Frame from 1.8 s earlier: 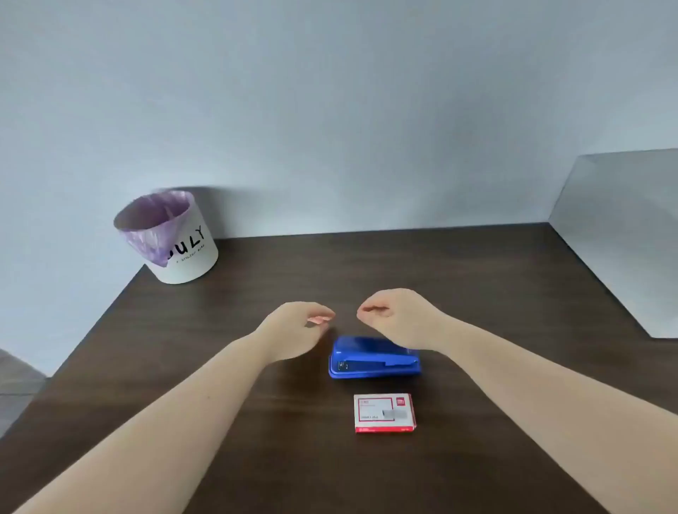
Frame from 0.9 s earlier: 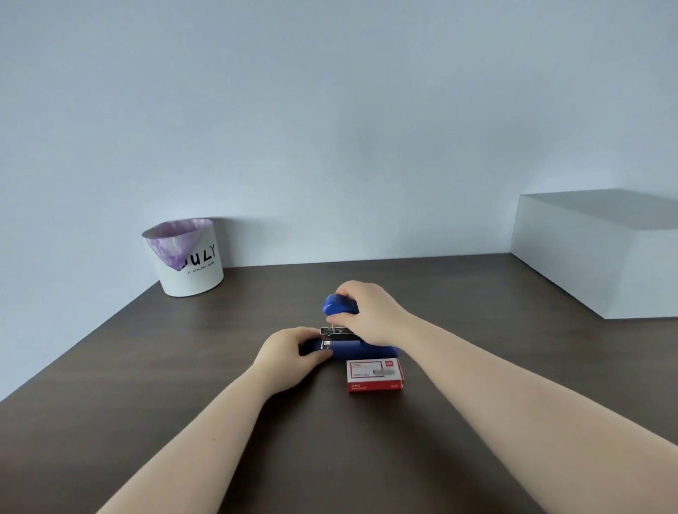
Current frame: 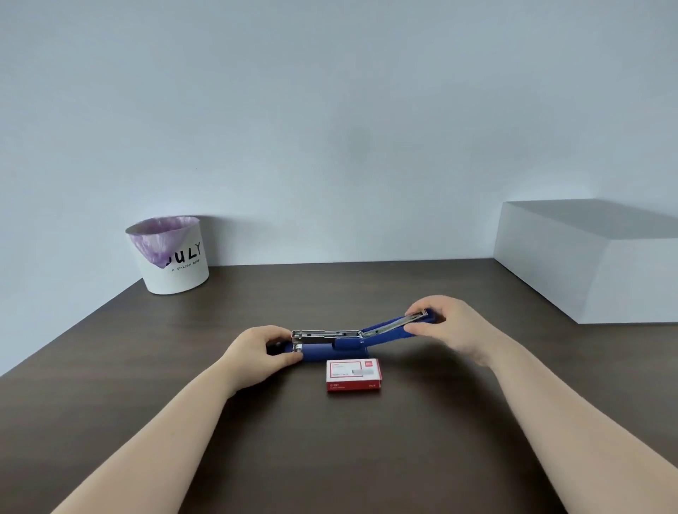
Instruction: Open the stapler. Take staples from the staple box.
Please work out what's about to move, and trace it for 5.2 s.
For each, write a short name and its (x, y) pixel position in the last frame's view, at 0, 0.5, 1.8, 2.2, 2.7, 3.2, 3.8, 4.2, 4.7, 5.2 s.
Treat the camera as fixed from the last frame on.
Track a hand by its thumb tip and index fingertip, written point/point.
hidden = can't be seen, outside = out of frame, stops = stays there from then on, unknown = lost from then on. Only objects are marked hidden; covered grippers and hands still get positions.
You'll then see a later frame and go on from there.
red and white staple box: (354, 374) (354, 374) (340, 370) (338, 364) (335, 366) (336, 365) (339, 366) (337, 368) stops
silver strip of staples: hidden hidden (364, 373) (364, 373) (362, 372) (364, 369) (378, 343) (362, 350) (358, 355) (355, 322)
left hand: (299, 355)/(296, 344) (290, 328)/(283, 315) (323, 386)/(318, 357) (319, 383)/(314, 352) (321, 386)/(314, 355) (321, 387)/(312, 359) (321, 386)/(312, 358) (325, 389)/(318, 362) (329, 391)/(328, 352) (283, 326)/(290, 331)
right hand: (407, 328)/(406, 319) (399, 338)/(399, 320) (383, 384)/(386, 371) (384, 382)/(382, 351) (366, 371)/(360, 368) (367, 365)/(364, 365) (391, 345)/(384, 344) (375, 355)/(368, 352) (368, 356)/(364, 356) (366, 320)/(362, 323)

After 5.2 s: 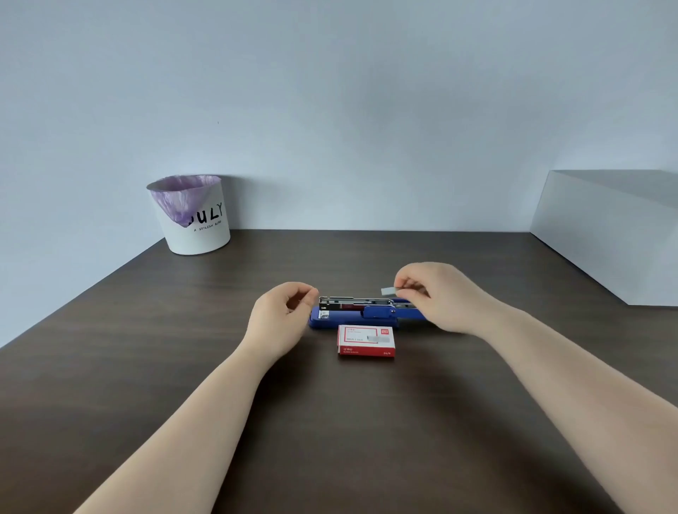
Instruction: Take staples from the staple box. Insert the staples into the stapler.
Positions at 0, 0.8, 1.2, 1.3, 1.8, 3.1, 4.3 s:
blue stapler: (371, 312) (363, 312) (362, 313) (362, 313) (362, 313) (356, 315) (364, 307)
silver strip of staples: (389, 290) (371, 298) (370, 298) (370, 298) (368, 301) (330, 300) hidden
left hand: (312, 291)/(319, 296) (312, 302)/(318, 296) stops
right hand: (401, 289)/(396, 292) (377, 293)/(377, 295) (377, 291)/(377, 298) (377, 292)/(378, 299) (375, 293)/(375, 301) (338, 295)/(334, 297) (369, 272)/(360, 229)

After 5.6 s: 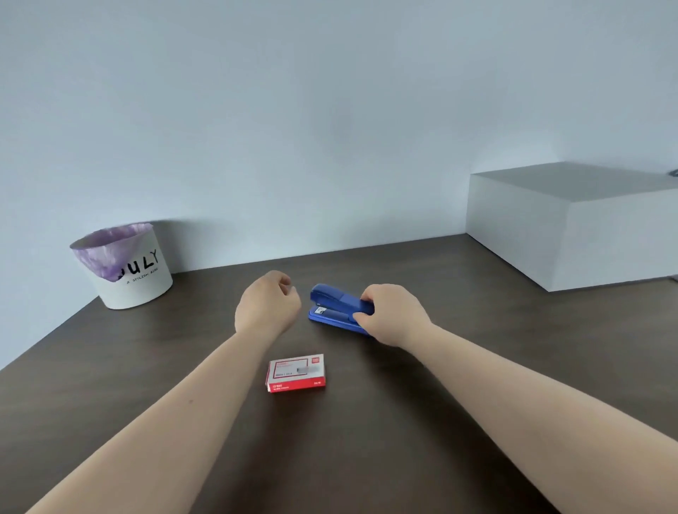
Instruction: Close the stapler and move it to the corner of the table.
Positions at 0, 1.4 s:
blue stapler: (345, 311) (465, 233)
left hand: (286, 285)/(287, 277) (412, 256)/(410, 262)
right hand: (359, 310)/(366, 307) (477, 247)/(474, 242)

